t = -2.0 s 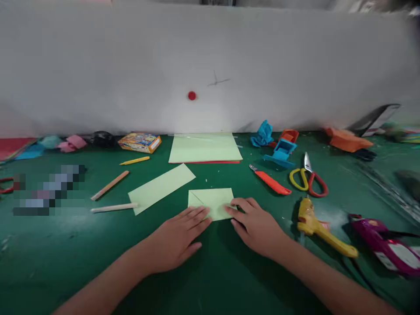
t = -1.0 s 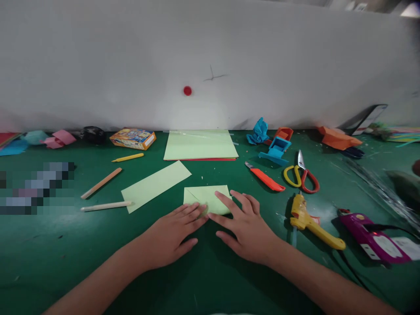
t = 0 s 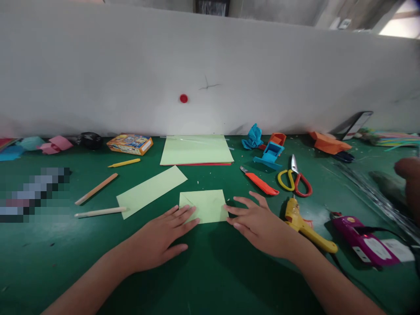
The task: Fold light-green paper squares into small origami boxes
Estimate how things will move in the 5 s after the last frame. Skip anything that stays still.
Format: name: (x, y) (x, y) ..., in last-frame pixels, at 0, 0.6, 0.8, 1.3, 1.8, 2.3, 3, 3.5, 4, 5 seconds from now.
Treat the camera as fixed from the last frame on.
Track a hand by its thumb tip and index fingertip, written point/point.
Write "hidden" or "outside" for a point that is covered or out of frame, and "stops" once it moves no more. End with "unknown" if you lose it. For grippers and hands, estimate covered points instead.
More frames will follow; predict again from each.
left hand: (186, 246)/(202, 221) (182, 240)/(197, 220) (183, 239)/(197, 216) (183, 238)/(196, 215) (185, 240)/(203, 219) (185, 238)/(204, 220) (186, 238)/(203, 221) (181, 239)/(197, 221) (173, 228)/(189, 221) (175, 227)/(186, 214)
right hand: (236, 223)/(227, 228) (237, 224)/(227, 228) (236, 224)/(226, 225) (234, 234)/(218, 211) (231, 237)/(218, 211) (229, 242)/(218, 211) (207, 257)/(204, 220) (216, 256)/(213, 221) (222, 266)/(213, 225) (221, 246)/(210, 222)

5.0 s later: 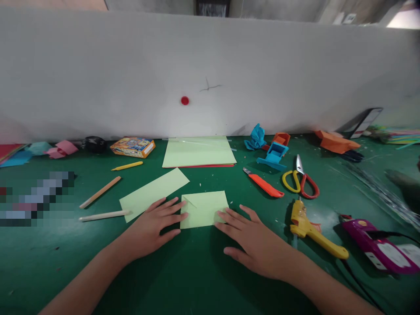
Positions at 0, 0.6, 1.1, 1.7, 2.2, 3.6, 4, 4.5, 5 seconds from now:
left hand: (178, 230)/(188, 216) (178, 230)/(187, 220) (181, 235)/(194, 228) (173, 247)/(194, 231) (167, 245)/(194, 231) (189, 242)/(200, 222) (194, 249)/(205, 228) (197, 249)/(211, 226) (199, 252)/(210, 226)
right hand: (225, 251)/(213, 225) (227, 246)/(213, 225) (229, 246)/(213, 225) (216, 250)/(208, 224) (217, 236)/(207, 226) (228, 245)/(218, 216) (227, 248)/(218, 217) (224, 255)/(212, 223) (232, 230)/(219, 230)

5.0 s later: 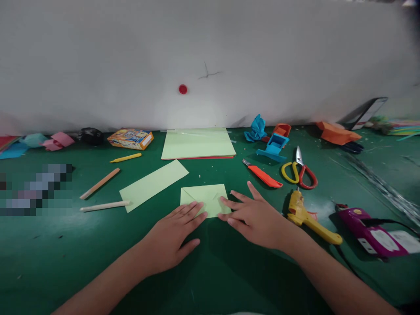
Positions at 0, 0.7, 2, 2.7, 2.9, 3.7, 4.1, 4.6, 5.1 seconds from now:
folded light-green paper square: (205, 200) (206, 201) (203, 202) (202, 209) (202, 208) (204, 210) (211, 215) (208, 216) (206, 217)
left hand: (198, 240)/(209, 216) (198, 242)/(209, 215) (171, 228)/(190, 225) (178, 224)/(181, 229) (185, 215)/(192, 201) (192, 203)/(199, 205) (199, 219)/(205, 209) (197, 227)/(206, 217) (199, 244)/(211, 223)
right hand: (230, 219)/(218, 219) (237, 213)/(230, 220) (236, 215)/(227, 221) (229, 225)/(219, 223) (226, 228)/(217, 227) (226, 217)/(214, 206) (225, 214)/(215, 210) (227, 226)/(215, 216) (222, 252)/(215, 218)

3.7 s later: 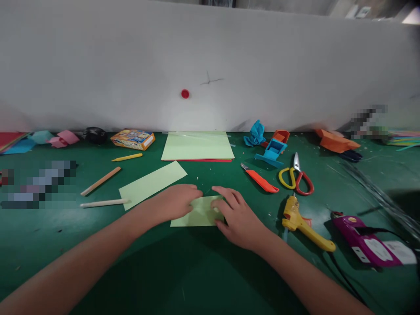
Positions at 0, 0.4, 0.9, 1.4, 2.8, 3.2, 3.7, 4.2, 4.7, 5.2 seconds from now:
folded light-green paper square: (199, 212) (206, 217) (203, 218) (202, 219) (196, 217) (203, 203) (204, 198) (204, 196) (199, 197) (199, 198)
left hand: (188, 204)/(195, 206) (195, 221)/(201, 210) (192, 228)/(202, 218) (193, 245)/(206, 224) (173, 229)/(189, 218) (183, 206)/(192, 182) (207, 233)/(208, 196) (194, 216)/(193, 206) (185, 217)/(182, 217) (186, 219)/(188, 201)
right hand: (221, 219)/(210, 208) (220, 216)/(210, 212) (222, 228)/(211, 218) (216, 254)/(210, 220) (209, 241)/(207, 209) (223, 200)/(214, 187) (219, 205)/(213, 185) (221, 210)/(212, 202) (221, 218)/(212, 203) (220, 219)/(210, 204)

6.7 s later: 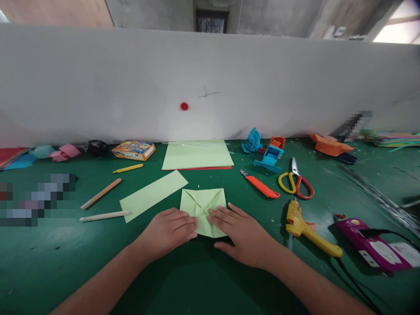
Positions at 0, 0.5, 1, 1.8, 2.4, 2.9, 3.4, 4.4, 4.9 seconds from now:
left hand: (194, 234)/(201, 232) (198, 250)/(207, 238) (191, 221)/(194, 221) (192, 220)/(203, 204) (192, 221)/(201, 203) (193, 220)/(203, 208) (183, 231)/(206, 222) (200, 248)/(210, 222) (195, 237)/(208, 224)
right hand: (216, 247)/(206, 221) (223, 232)/(208, 219) (223, 222)/(212, 217) (228, 212)/(219, 207) (230, 210)/(221, 203) (229, 218)/(214, 216) (232, 228)/(214, 219) (215, 251)/(211, 220) (216, 248)/(210, 222)

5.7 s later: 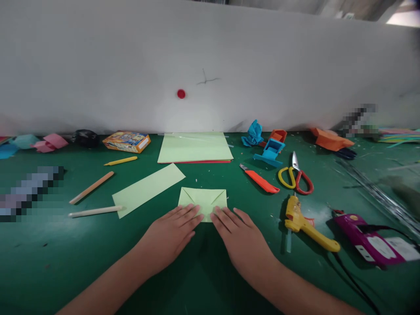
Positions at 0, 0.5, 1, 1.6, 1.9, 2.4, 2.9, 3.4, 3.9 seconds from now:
folded light-green paper square: (203, 204) (204, 209) (204, 209) (206, 212) stops
left hand: (192, 232)/(204, 219) (185, 229)/(202, 222) (184, 230)/(202, 222) (185, 232)/(203, 223) (187, 236)/(204, 225) (188, 245)/(204, 225) (190, 250)/(203, 225) (189, 250)/(205, 229) (177, 246)/(191, 223)
right hand: (223, 230)/(211, 216) (222, 235)/(212, 222) (231, 227)/(224, 204) (230, 223)/(224, 223) (231, 228)/(229, 232) (230, 237)/(216, 232) (229, 245)/(214, 233) (217, 254)/(206, 233) (235, 251)/(221, 238)

